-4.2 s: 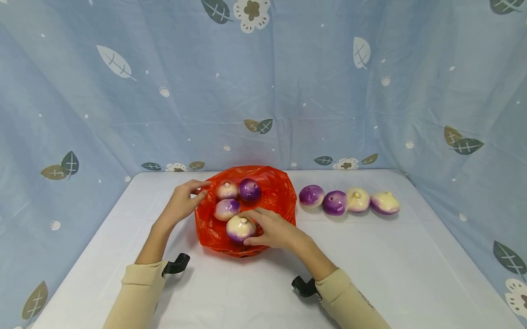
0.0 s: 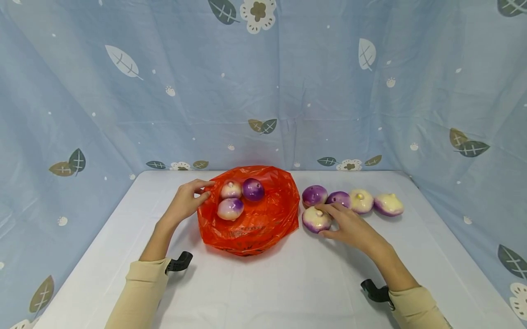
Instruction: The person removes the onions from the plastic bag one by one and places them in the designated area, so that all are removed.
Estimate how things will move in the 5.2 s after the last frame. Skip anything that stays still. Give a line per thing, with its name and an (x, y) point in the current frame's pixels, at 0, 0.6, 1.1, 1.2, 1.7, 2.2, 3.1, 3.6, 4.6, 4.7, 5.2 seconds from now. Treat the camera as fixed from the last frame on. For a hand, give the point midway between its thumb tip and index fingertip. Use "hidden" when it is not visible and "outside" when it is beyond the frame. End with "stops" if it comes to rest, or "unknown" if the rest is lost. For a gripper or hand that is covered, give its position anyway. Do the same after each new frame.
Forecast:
right hand: (317, 223) (319, 222) (320, 220) (320, 220) (310, 214) (295, 210) (271, 213) (260, 217) (238, 212) (236, 211) (229, 210)

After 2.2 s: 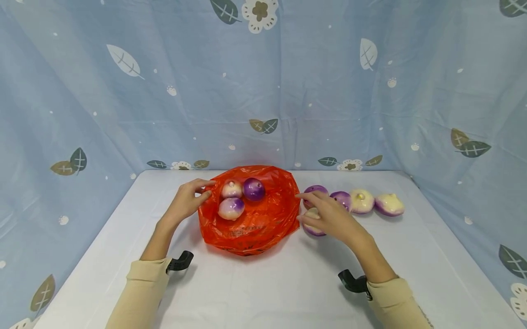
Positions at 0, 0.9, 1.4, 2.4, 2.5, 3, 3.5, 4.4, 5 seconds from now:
pale lilac and white onion: (231, 208) (231, 208) (231, 208) (231, 208) (231, 208) (231, 208) (232, 209) (234, 209) (241, 212)
right hand: (296, 210) (272, 213) (261, 217) (239, 212) (237, 210) (230, 210) (228, 211) (230, 210) (237, 215)

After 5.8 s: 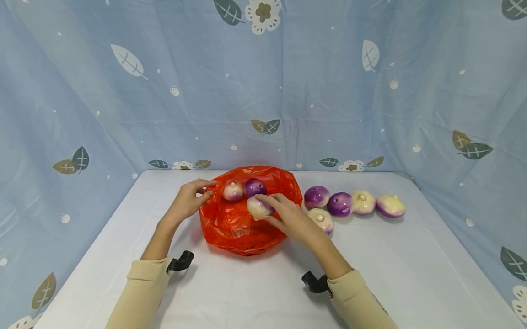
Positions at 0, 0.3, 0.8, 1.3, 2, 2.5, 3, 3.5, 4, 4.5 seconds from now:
pale lilac and white onion: (259, 207) (268, 206) (288, 205) (311, 203) (339, 204) (342, 206) (347, 207) (346, 214) (345, 219) (348, 222)
right hand: (257, 210) (269, 210) (289, 209) (314, 209) (343, 207) (347, 210) (350, 211) (350, 216) (348, 219) (350, 222)

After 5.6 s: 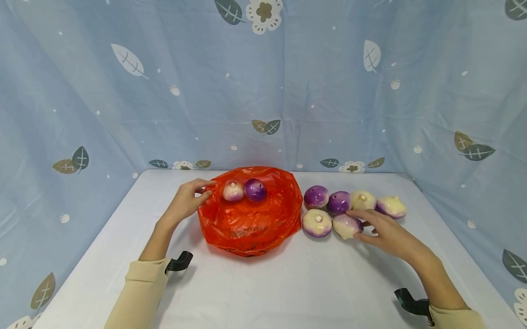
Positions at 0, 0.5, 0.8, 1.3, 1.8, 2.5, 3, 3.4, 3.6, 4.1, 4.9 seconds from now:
right hand: (351, 228) (351, 227) (352, 226) (347, 214) (315, 203) (284, 202) (272, 198) (265, 196) (261, 195) (254, 193) (249, 192)

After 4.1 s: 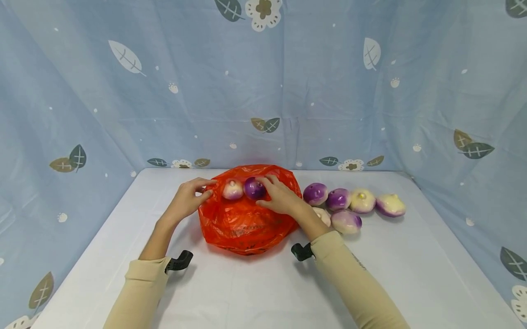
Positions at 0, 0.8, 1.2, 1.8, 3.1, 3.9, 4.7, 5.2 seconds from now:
dark purple onion: (254, 188) (254, 189) (254, 190) (255, 192) (257, 195) (263, 192) (291, 190) (312, 195)
right hand: (254, 192) (248, 191) (249, 192) (250, 193) (252, 196) (258, 194) (288, 193) (309, 200)

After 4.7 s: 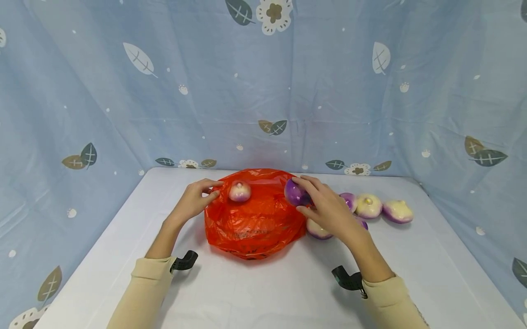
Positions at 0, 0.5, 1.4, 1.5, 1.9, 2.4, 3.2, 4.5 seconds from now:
dark purple onion: (297, 192) (318, 198) (362, 208) (367, 210) (381, 218) (383, 226) stops
right hand: (294, 196) (315, 202) (361, 214) (366, 215) (381, 224) (382, 231) stops

